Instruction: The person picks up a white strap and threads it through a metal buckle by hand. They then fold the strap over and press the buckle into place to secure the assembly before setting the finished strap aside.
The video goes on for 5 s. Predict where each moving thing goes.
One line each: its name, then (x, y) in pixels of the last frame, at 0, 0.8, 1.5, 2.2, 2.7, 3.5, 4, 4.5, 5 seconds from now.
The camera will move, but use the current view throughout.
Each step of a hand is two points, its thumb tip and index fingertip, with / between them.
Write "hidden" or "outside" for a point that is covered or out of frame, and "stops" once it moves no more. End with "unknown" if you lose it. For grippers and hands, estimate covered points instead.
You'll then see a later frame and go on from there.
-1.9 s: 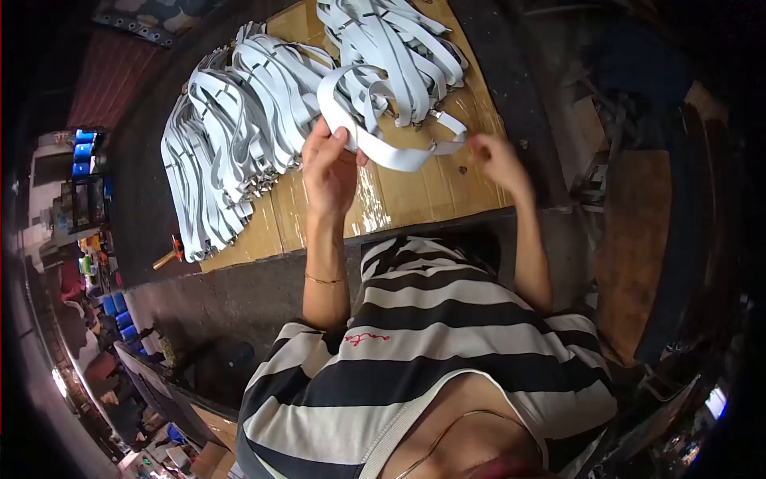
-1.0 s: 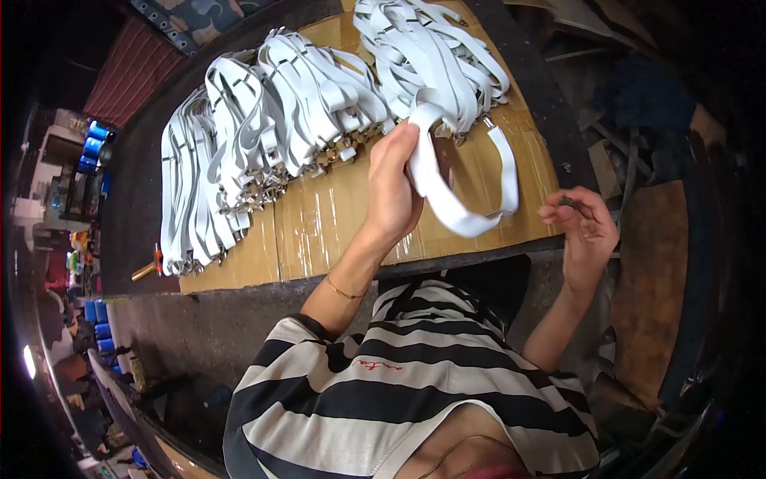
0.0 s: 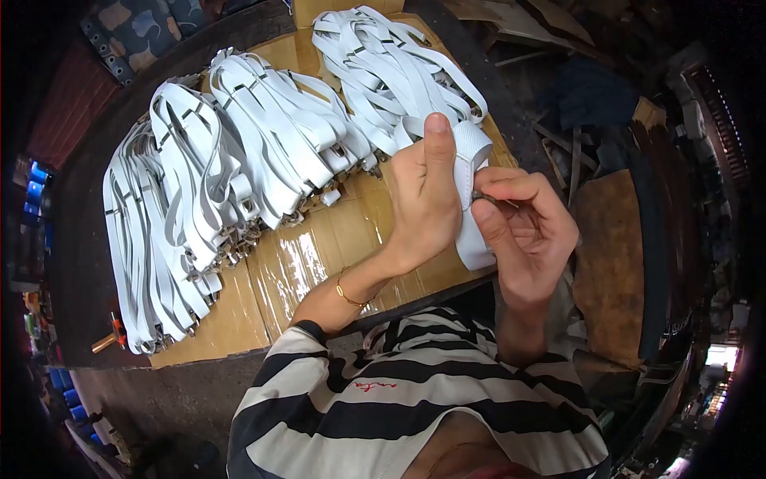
white suspender strap with stitched patch and metal fittings: (466, 180) (460, 162) (471, 167) (469, 163) (455, 159) (442, 147) (447, 156) (438, 145) (446, 149)
small dark gray rubbing piece: (483, 196) (482, 176) (492, 171) (492, 163) (481, 167) (472, 160) (462, 167) (454, 163) (463, 141)
left hand: (431, 111)/(465, 179) (425, 102)/(465, 149) (440, 122)/(460, 164) (450, 116)/(459, 160) (429, 108)/(446, 153) (407, 85)/(456, 140) (415, 100)/(438, 153) (407, 85)/(438, 145) (424, 97)/(452, 142)
right hand: (484, 207)/(489, 190) (471, 185)/(479, 167) (473, 174)/(486, 157) (485, 164)/(496, 152) (465, 171)/(474, 157) (474, 173)/(479, 146) (457, 174)/(463, 154) (455, 169)/(458, 146) (465, 148)/(469, 134)

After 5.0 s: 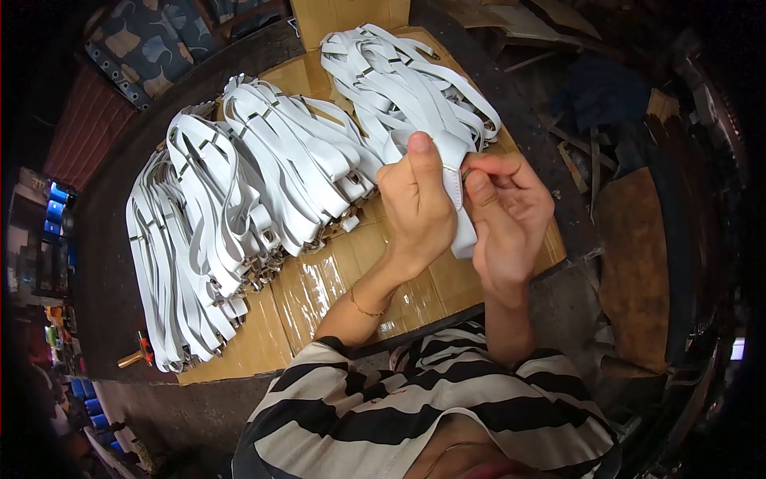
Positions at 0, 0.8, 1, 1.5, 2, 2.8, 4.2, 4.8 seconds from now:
small dark gray rubbing piece: (469, 172) (483, 172) (481, 176) (469, 179) (466, 199) stops
left hand: (425, 133)/(459, 173) (418, 119)/(470, 170) (414, 124)/(466, 176) (417, 127)/(441, 183) (404, 121)/(440, 176) (413, 121)/(437, 179) (408, 122)/(444, 177) (407, 123)/(450, 177)
right hand: (472, 179)/(475, 165) (493, 165)/(489, 146) (483, 186)/(483, 159) (475, 179)/(473, 164) (468, 199)/(463, 186) (476, 196)/(469, 182) (469, 195)/(468, 183) (467, 197)/(469, 182)

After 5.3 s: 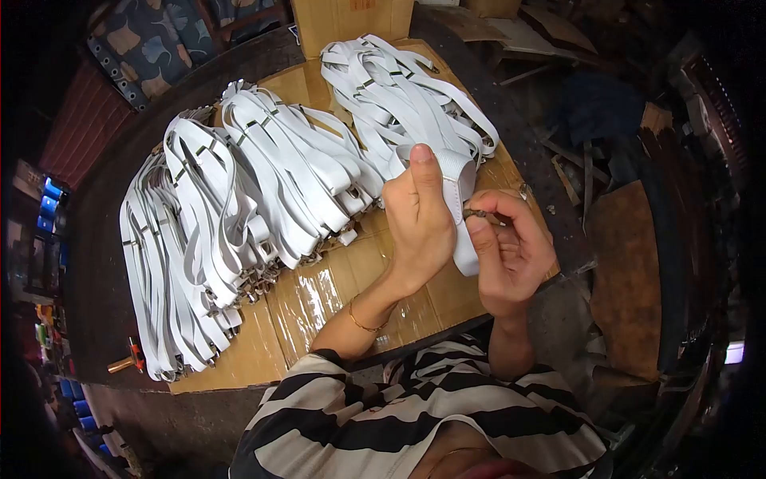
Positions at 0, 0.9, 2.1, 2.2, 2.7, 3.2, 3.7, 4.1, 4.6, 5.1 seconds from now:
white suspender strap with stitched patch and metal fittings: (452, 196) (467, 203) (452, 189) (447, 186) (445, 192) (430, 183) stops
small dark gray rubbing piece: (476, 214) (484, 205) (472, 184) (467, 176) (464, 208) (455, 200) (464, 168) (448, 207) (448, 196) (446, 208)
left hand: (418, 147)/(455, 190) (441, 163)/(460, 205) (428, 149)/(439, 194) (419, 142)/(435, 194) (408, 138)/(444, 190) (395, 126)/(433, 182) (401, 128)/(444, 183) (405, 130)/(437, 182) (402, 125)/(433, 183) (400, 124)/(432, 184)
right hand: (473, 217)/(476, 204) (481, 209)/(488, 200) (463, 188)/(471, 176) (461, 181)/(474, 170) (459, 216)/(466, 201) (456, 204)/(460, 181) (453, 172)/(460, 155) (459, 203)/(456, 192) (460, 193)/(457, 182) (460, 197)/(455, 191)

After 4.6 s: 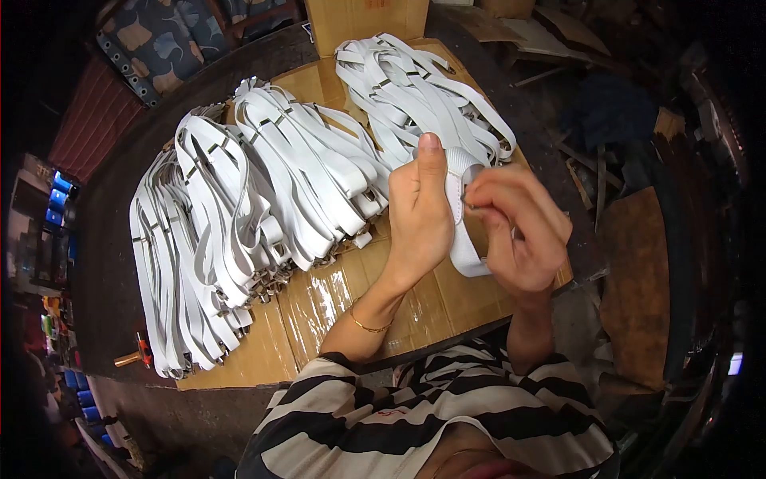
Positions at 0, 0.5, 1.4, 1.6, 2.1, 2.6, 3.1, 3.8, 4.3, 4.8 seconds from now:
white suspender strap with stitched patch and metal fittings: (455, 194) (457, 195) (450, 192) (447, 194) (448, 202) (462, 211) (467, 202) (466, 207) (458, 198) (464, 207)
small dark gray rubbing piece: (470, 206) (468, 218) (467, 192) (464, 227) (478, 219) (475, 223) (476, 220) (477, 229) (470, 194) (477, 214)
left hand: (426, 131)/(454, 191) (424, 130)/(454, 192) (424, 133)/(457, 192) (413, 125)/(459, 187) (419, 130)/(470, 200) (427, 152)/(459, 197) (443, 155)/(463, 193) (434, 145)/(475, 193) (426, 144)/(455, 195) (429, 156)/(460, 194)
right hand: (482, 203)/(480, 193) (482, 207)/(478, 201) (476, 191)/(478, 175) (471, 225)/(472, 213) (482, 235)/(490, 209) (472, 222)/(480, 208) (480, 219)/(488, 213) (476, 226)/(488, 218) (467, 193)/(478, 185) (471, 211)/(482, 202)

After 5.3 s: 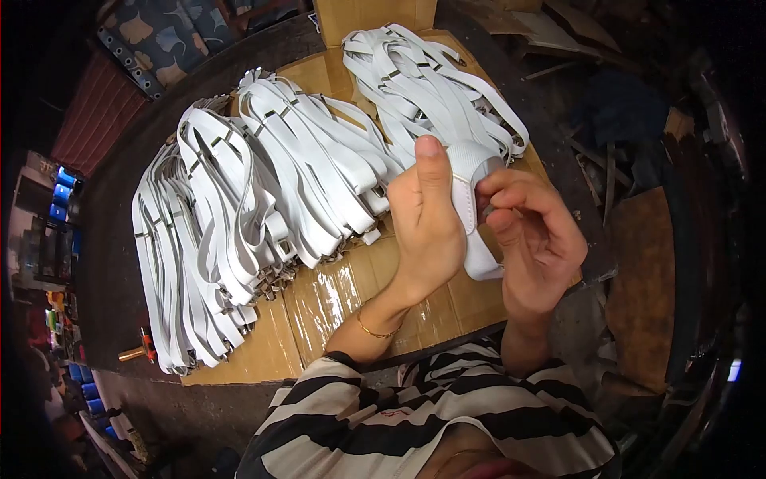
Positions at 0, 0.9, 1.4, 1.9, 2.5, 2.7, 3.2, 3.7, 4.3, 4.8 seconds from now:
white suspender strap with stitched patch and metal fittings: (464, 204) (495, 191) (558, 233) (540, 263) (518, 257) (517, 262) (520, 256) (522, 252) (530, 255) (515, 244)
small dark gray rubbing piece: (488, 210) (560, 234) (617, 219) (622, 274) (569, 275) (552, 280) (551, 263) stops
left hand: (421, 132)/(479, 191) (449, 148)/(498, 143) (504, 206)/(517, 182) (565, 282)/(555, 237) (537, 280)/(540, 260) (535, 286)/(533, 260) (528, 272)/(527, 252) (538, 273)/(535, 252) (538, 262)/(530, 241) (536, 266)/(526, 243)
right hand: (492, 212)/(500, 189) (548, 242)/(562, 223) (628, 225)/(617, 198) (629, 286)/(633, 258) (561, 290)/(567, 256) (546, 292)/(552, 262) (548, 264)/(555, 251) (557, 275)/(553, 244) (554, 262)/(559, 254) (550, 272)/(556, 248)

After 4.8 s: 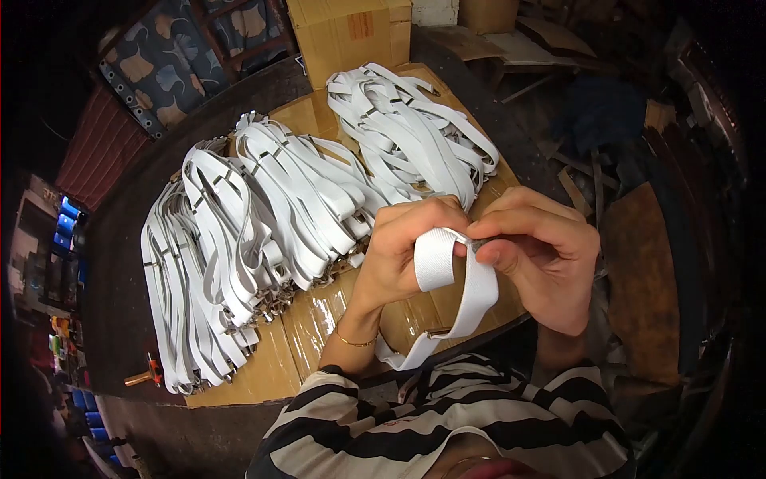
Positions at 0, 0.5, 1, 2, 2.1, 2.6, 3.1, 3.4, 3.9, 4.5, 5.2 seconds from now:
white suspender strap with stitched patch and metal fittings: (452, 238) (445, 238) (442, 246) (465, 249) (463, 240) (464, 247) (475, 244) (477, 273) (465, 240) (473, 240) (473, 232)
small dark gray rubbing piece: (476, 244) (473, 242) (515, 236) (482, 252) (483, 249) (487, 232) (506, 237) (478, 249) (492, 249) (509, 249) (497, 225)
left hand: (474, 255)/(463, 237) (463, 253)/(458, 237) (457, 261)/(460, 245) (491, 259)/(479, 235) (485, 244)/(472, 227) (487, 245)/(477, 226) (461, 242)/(471, 221) (467, 254)/(470, 235) (462, 243)/(456, 221) (469, 238)/(468, 221) (465, 228)/(465, 215)
right hand: (475, 253)/(477, 232) (480, 250)/(469, 231) (511, 236)/(516, 207) (488, 252)/(492, 239) (483, 234)/(489, 231) (482, 238)/(484, 223) (501, 249)/(505, 224) (481, 250)/(484, 236) (475, 284)/(479, 267) (509, 255)/(515, 239) (501, 226)/(495, 214)

